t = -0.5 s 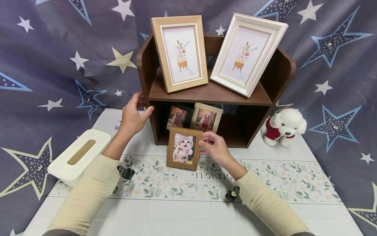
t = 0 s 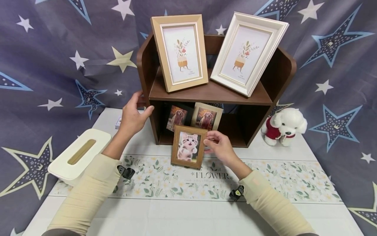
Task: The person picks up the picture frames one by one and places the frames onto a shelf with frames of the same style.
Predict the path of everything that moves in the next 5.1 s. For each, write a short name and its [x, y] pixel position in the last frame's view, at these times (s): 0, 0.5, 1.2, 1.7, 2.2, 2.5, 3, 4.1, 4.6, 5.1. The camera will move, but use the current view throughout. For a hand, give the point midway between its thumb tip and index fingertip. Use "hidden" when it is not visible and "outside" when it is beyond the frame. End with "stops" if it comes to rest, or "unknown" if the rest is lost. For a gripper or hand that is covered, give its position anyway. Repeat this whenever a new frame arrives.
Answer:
brown wooden kitten picture frame: [188, 147] [191, 147] [197, 146] [202, 143] [205, 142] [209, 141] [216, 137] [231, 134] [232, 132] [233, 131]
right hand: [201, 139] [204, 139] [209, 139] [215, 137] [218, 136] [222, 135] [229, 133] [243, 130] stops

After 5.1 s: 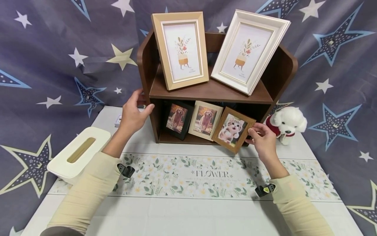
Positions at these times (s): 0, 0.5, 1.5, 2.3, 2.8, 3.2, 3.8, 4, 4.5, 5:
brown wooden kitten picture frame: [233, 130] [235, 128] [233, 126] [230, 124] stops
right hand: [246, 127] [248, 126] [244, 124] [241, 125] [235, 130] stops

